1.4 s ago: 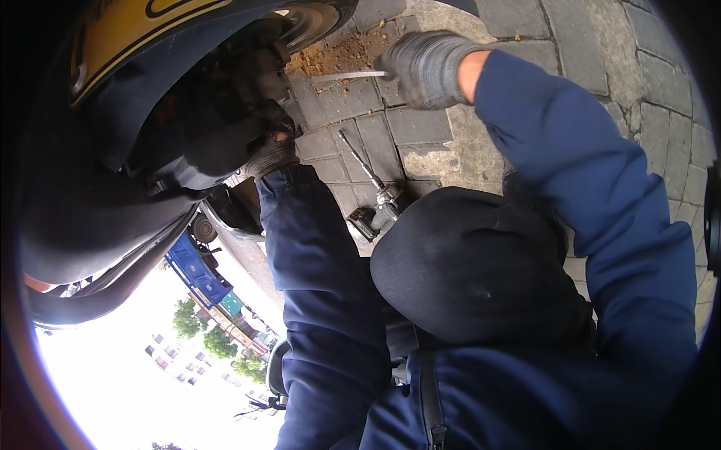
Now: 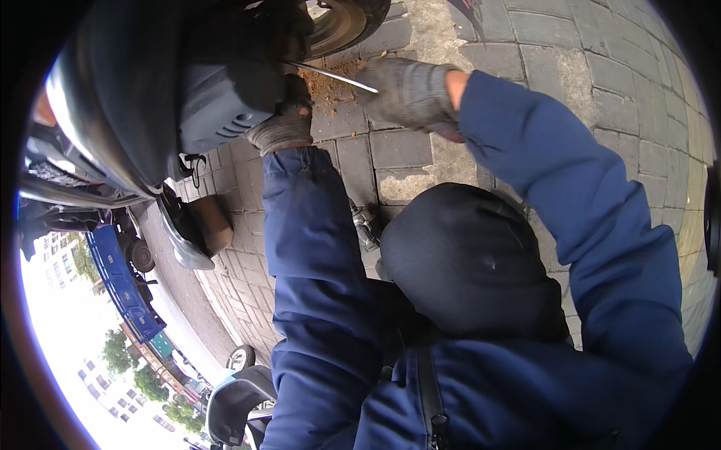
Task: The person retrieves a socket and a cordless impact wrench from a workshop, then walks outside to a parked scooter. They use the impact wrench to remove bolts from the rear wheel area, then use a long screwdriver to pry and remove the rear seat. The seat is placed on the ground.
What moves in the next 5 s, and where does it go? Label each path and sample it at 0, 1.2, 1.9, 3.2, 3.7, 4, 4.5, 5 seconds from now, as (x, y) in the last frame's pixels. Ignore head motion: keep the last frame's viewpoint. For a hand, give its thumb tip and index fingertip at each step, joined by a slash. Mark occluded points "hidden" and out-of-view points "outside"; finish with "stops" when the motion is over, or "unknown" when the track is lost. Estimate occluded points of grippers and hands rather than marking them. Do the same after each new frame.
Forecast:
long screwdriver with dark red handle: (355, 83) (368, 94) (327, 101) (322, 103) (347, 91) (337, 97) (330, 97) (348, 85)
left hand: (241, 92)/(253, 67) (234, 113)/(242, 88) (241, 103)/(256, 79) (238, 103)/(249, 82) (238, 103)/(251, 81) (237, 108)/(249, 87) (236, 103)/(248, 83) (236, 102)/(250, 80)
right hand: (377, 118)/(372, 109) (382, 117)/(374, 110) (352, 117)/(358, 117) (337, 111)/(346, 117) (369, 106)/(376, 113) (357, 108)/(362, 110) (364, 116)/(369, 121) (378, 103)/(385, 110)

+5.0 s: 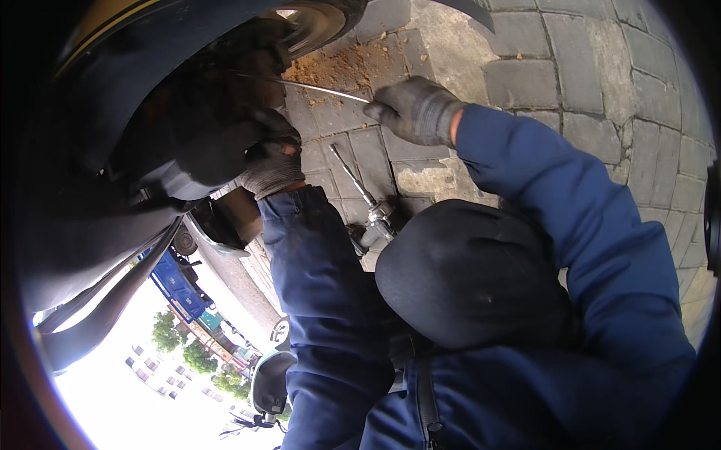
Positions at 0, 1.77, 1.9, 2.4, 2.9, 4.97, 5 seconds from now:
long screwdriver with dark red handle: (336, 93) (299, 111) (298, 107) (316, 109) (312, 113) (306, 95) (311, 95)
right hand: (370, 111)/(383, 113) (312, 114)/(320, 113) (310, 117)/(320, 112) (320, 122)/(334, 118) (331, 120)/(350, 123) (324, 97)/(355, 107) (328, 96)/(359, 104)

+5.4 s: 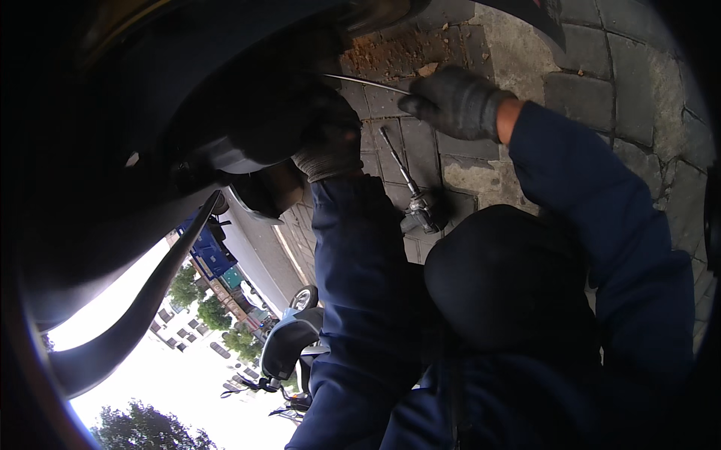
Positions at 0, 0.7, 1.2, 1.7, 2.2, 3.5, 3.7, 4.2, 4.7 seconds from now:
long screwdriver with dark red handle: (389, 88) (476, 152) (490, 163) (478, 183) (467, 200) stops
left hand: (285, 114)/(291, 90) (288, 111)/(301, 83) (281, 123)/(288, 96) (307, 126)/(321, 110) (224, 199)/(246, 164) (212, 192)/(240, 140) (210, 190)/(238, 146) (242, 228)/(252, 238) (246, 266)/(252, 263)
right hand: (406, 104)/(423, 108) (519, 166)/(521, 154) (544, 169)/(540, 145) (514, 104)/(508, 94) (241, 227)/(278, 149) (166, 227)/(178, 159) (168, 236)/(174, 168) (202, 181)/(207, 117) (201, 171)/(213, 127)

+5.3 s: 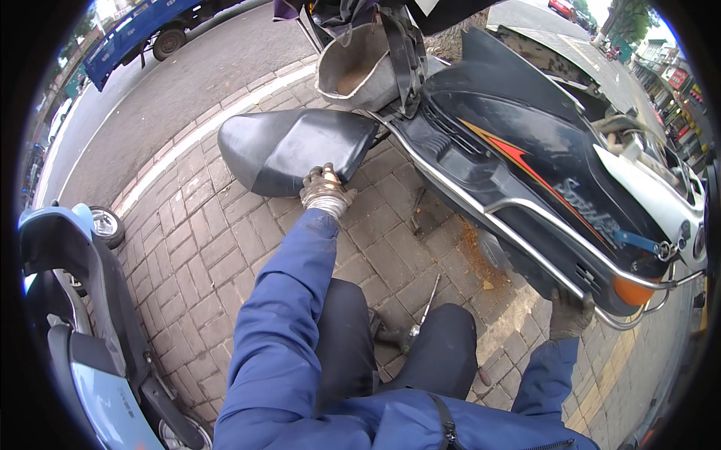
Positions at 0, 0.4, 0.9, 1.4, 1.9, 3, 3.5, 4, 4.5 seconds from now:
black scooter seat with attached storage bucket: (296, 151) (287, 152) (235, 132) (257, 172) (263, 174) (259, 170) (259, 170) (259, 170) hidden
left hand: (352, 195)/(328, 167) (305, 189)/(304, 161) (186, 160)/(181, 139) (222, 217)/(225, 209) (244, 226)/(240, 220) (294, 213)/(290, 183) (264, 228)/(291, 172) (145, 318)/(178, 260) (300, 447)/(370, 446)
right hand: (589, 296)/(583, 281) (596, 300)/(592, 283) (601, 295)/(594, 281) (595, 301)/(589, 287) (586, 296)/(580, 287) (585, 299)/(577, 286) (517, 357)/(516, 355) outside unknown

